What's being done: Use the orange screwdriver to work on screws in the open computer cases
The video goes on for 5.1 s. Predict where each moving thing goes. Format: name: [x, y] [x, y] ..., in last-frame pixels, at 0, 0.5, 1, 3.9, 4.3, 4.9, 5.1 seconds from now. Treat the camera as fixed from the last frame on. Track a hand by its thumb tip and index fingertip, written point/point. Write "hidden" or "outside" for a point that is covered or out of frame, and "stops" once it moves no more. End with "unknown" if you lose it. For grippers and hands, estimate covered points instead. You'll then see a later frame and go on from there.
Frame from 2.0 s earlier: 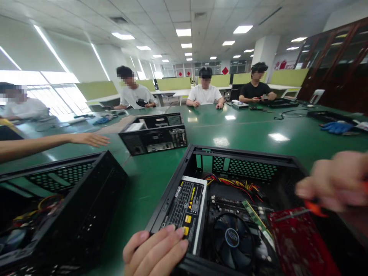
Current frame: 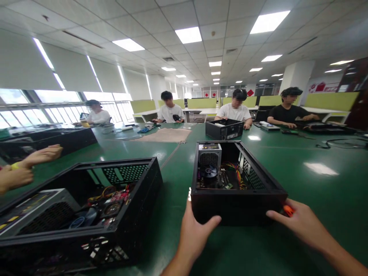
orange screwdriver: [288, 210] [268, 201] [255, 194] [258, 200] [272, 213] [263, 209] [263, 209]
black computer case with black fan and red card: [233, 184] [226, 192] [215, 133] stops
smartphone: hidden hidden hidden hidden [123, 224] [158, 197] [157, 199]

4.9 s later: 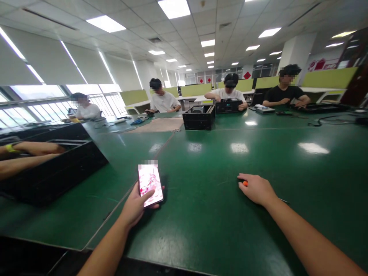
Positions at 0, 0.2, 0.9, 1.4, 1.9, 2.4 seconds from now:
smartphone: [150, 183] [149, 185] [146, 184] [146, 186] [145, 191] [145, 192]
left hand: [159, 191]/[152, 178] [159, 191]/[151, 177] [155, 194]/[147, 176] [144, 190]/[146, 176] [147, 188]/[144, 178] [156, 192]/[147, 179]

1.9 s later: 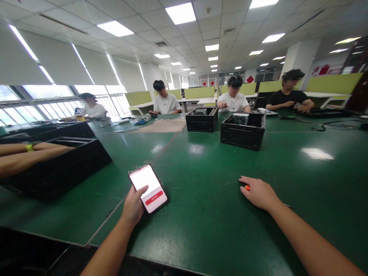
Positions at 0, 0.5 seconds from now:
left hand: [151, 186]/[147, 175] [159, 190]/[151, 177]

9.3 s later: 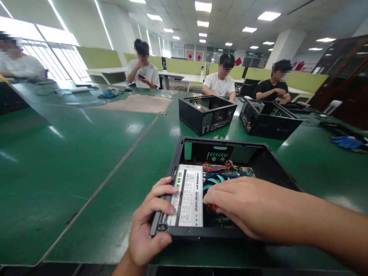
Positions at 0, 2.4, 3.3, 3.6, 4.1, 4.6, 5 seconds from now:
orange screwdriver: [214, 207] hidden outside [267, 183] [251, 179] stops
black computer case with black fan and red card: [269, 119] [271, 124] [254, 226] [255, 232] [250, 221] stops
black computer case with teal fan: [224, 188] [23, 151] stops
right hand: [224, 213]/[207, 214] [250, 123]/[254, 120] outside [268, 200]/[253, 185] [247, 186]/[239, 180] [245, 185]/[239, 181] [245, 184]/[239, 179]

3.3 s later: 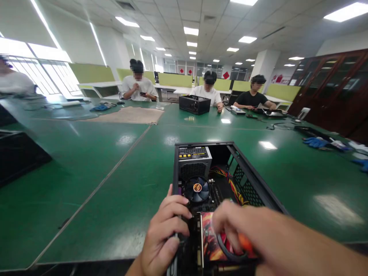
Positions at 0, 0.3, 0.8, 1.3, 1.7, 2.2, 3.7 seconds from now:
orange screwdriver: [245, 242] [224, 170] [220, 171] [219, 171] [219, 171] [219, 171] [198, 178]
left hand: [180, 248]/[191, 240] [178, 243]/[188, 245] [175, 241]/[189, 242] [176, 242]/[187, 243] [175, 244]/[188, 243] [175, 242]/[187, 244] [172, 241]/[167, 226]
right hand: [238, 239]/[219, 236] [224, 182]/[215, 172] [217, 177]/[211, 173] [215, 177]/[211, 174] [216, 176]/[212, 173] [216, 176]/[212, 173] [201, 182]/[189, 175]

